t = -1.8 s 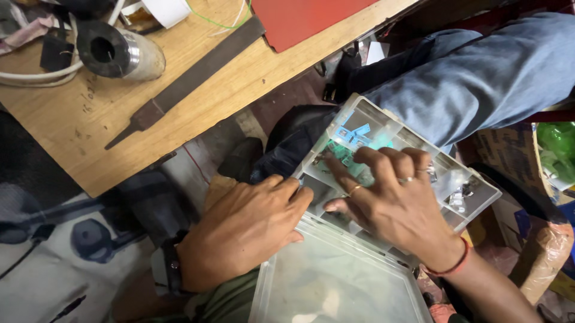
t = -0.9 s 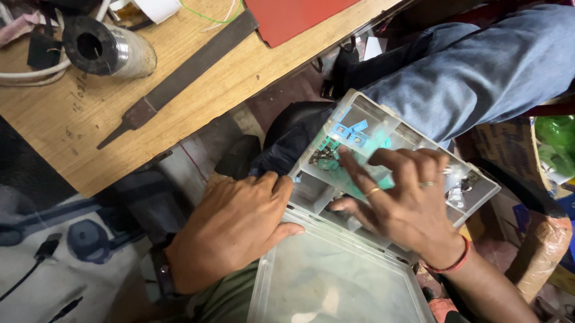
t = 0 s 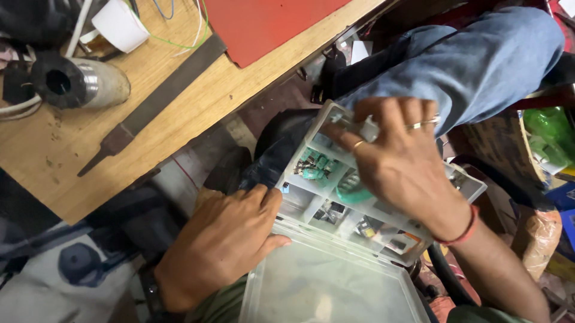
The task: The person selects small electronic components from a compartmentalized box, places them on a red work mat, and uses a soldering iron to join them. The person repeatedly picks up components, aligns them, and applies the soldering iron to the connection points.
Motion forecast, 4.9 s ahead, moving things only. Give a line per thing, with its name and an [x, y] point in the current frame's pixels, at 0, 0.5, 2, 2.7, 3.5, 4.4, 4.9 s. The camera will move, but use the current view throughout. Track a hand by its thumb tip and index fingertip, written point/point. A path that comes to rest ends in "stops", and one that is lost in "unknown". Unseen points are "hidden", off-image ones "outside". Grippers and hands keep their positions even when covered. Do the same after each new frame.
clear plastic compartment box: [367, 195] [368, 233] [369, 194] stops
small black and yellow circuit board: hidden hidden hidden hidden outside [363, 114] [444, 212]
tiny metal connector: hidden hidden hidden [345, 167] [340, 237] [444, 237] [438, 196]
left hand: [289, 240]/[274, 206] [270, 313]/[255, 264] [279, 247]/[269, 180] [324, 192]/[334, 160] [319, 247]/[332, 222] outside [438, 227]/[467, 186]
right hand: [367, 138]/[336, 126] [311, 192]/[319, 181] [330, 140]/[324, 120] [344, 181]/[351, 162] [345, 228]/[361, 219] [458, 239]/[485, 232] [452, 205]/[492, 196]

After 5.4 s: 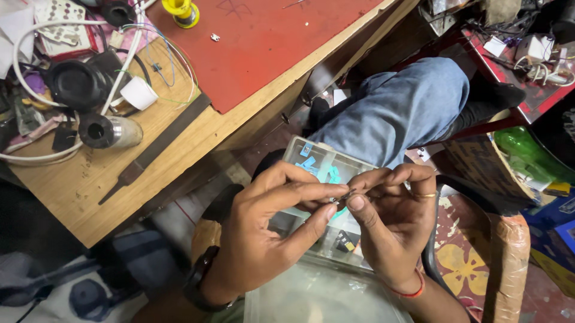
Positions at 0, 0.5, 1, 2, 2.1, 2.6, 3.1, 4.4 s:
small black and yellow circuit board: [332, 200] [335, 206] [338, 205] [335, 202] [337, 206] [328, 208] [319, 199] [302, 206]
tiny metal connector: [344, 198] [346, 203] [349, 202] [351, 202] [351, 203] [347, 204] [336, 197] [324, 205]
left hand: [331, 209]/[340, 187] [332, 214]/[342, 194] [337, 215]/[348, 192] [325, 203]/[337, 191] [328, 210]/[340, 196] [327, 214]/[336, 198] [306, 198]/[328, 190] [293, 211]/[309, 196]
right hand: [354, 199]/[390, 184] [356, 201]/[393, 183] [360, 201]/[395, 178] [356, 202]/[362, 196] [356, 203]/[361, 195] [355, 208]/[362, 201] [345, 204]/[352, 198] [331, 205]/[342, 202]

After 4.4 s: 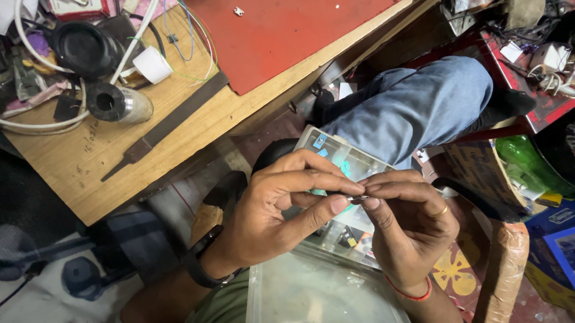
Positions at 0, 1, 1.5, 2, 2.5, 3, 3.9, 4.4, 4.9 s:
small black and yellow circuit board: [348, 198] [342, 202] [324, 199] [323, 190] [333, 195] [325, 188] [323, 188] [314, 198] [302, 196]
tiny metal connector: [359, 198] [355, 200] [345, 196] [344, 192] [347, 195] [341, 190] [339, 189] [332, 197] [325, 194]
left hand: [339, 203]/[355, 189] [334, 205]/[343, 192] [322, 210]/[331, 190] [317, 197]/[328, 180] [322, 201]/[335, 184] [314, 191]/[328, 175] [313, 190]/[325, 172] [303, 208]/[316, 188] [298, 210]/[303, 178]
right hand: [367, 199]/[378, 197] [357, 206]/[369, 203] [349, 201]/[359, 199] [345, 198]/[353, 190] [347, 198]/[355, 195] [346, 200]/[351, 187] [347, 197]/[345, 184] [334, 200]/[340, 195] [331, 201]/[336, 197]

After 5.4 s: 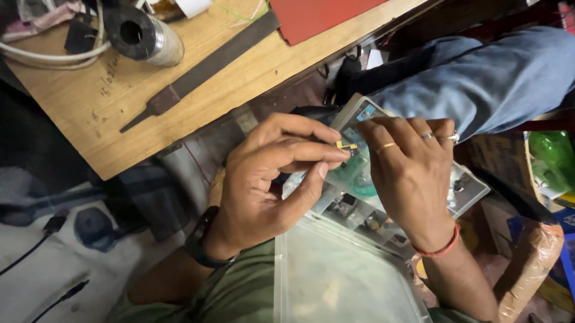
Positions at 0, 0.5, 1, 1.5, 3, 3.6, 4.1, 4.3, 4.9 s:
small black and yellow circuit board: [344, 146] [333, 141] [299, 123] [303, 119] [319, 125] stops
left hand: [324, 163]/[340, 150] [318, 156]/[328, 144] [312, 126]/[325, 115] [323, 131]/[322, 101] [342, 143]/[337, 110] stops
right hand: [370, 139]/[360, 125] [356, 124]/[353, 118] [332, 243]/[330, 215] [352, 230]/[352, 206] [366, 259]/[359, 214] [364, 264]/[364, 210] [378, 246]/[370, 214] [376, 243]/[366, 213] [365, 227]/[369, 220]

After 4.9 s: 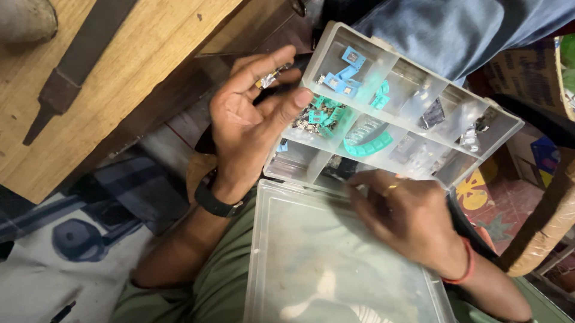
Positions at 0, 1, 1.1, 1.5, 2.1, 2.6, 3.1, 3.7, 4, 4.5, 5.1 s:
clear plastic compartment box: [377, 144] [383, 154] stops
small black and yellow circuit board: [270, 78] [329, 174] [322, 174] [321, 179] [324, 187] [325, 188] [324, 187] [337, 188] [349, 183] [348, 190] [351, 193]
small connector in clear packaging: hidden [382, 187] [377, 189] [378, 190] [383, 194] [386, 195] [386, 195] [393, 191] [404, 185] [410, 196] [412, 196]
left hand: [303, 95]/[290, 55] [371, 192]/[378, 183] [364, 189]/[369, 182] [363, 191]/[374, 183] [368, 199]/[378, 192] [367, 200]/[379, 192] [367, 199]/[379, 191] [382, 211]/[400, 182] [392, 207]/[400, 172] [396, 220]/[402, 183] [407, 228]/[407, 184]
right hand: [353, 190]/[357, 182] [396, 194]/[402, 176] [391, 193]/[393, 174] [397, 194]/[394, 175] [402, 200]/[401, 182] [405, 200]/[407, 186] [408, 202]/[410, 189] [397, 207]/[416, 194] [440, 201]/[425, 194] [432, 187]/[431, 183] [448, 198]/[438, 195]

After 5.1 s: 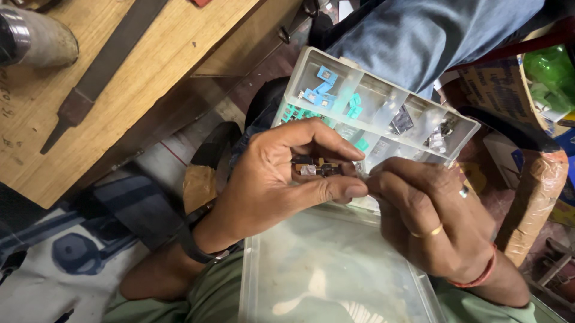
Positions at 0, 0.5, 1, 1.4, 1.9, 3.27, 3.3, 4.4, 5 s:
small black and yellow circuit board: [312, 170] [317, 176] [295, 164] [291, 157] [288, 155] [286, 152] [286, 152] [289, 159] [310, 169]
small connector in clear packaging: [361, 170] [367, 178] [337, 166] [328, 157] [325, 155] [323, 152] [323, 152] hidden hidden
small silver connector: hidden hidden hidden hidden hidden hidden hidden [352, 177] [376, 167]
left hand: [355, 193]/[356, 161] [362, 198]/[368, 175] [336, 173]/[335, 161] [327, 159]/[327, 151] [324, 157]/[322, 150] [321, 155]/[319, 149] [321, 155]/[319, 149] [327, 169]/[330, 160] [336, 175]/[334, 165]
right hand: [392, 172]/[379, 166] [388, 182]/[387, 170] [369, 175]/[376, 173] [336, 195]/[331, 181] [328, 184]/[331, 176] [344, 194]/[337, 177] [344, 194]/[337, 176] [365, 189]/[363, 168] [386, 178]/[383, 156]

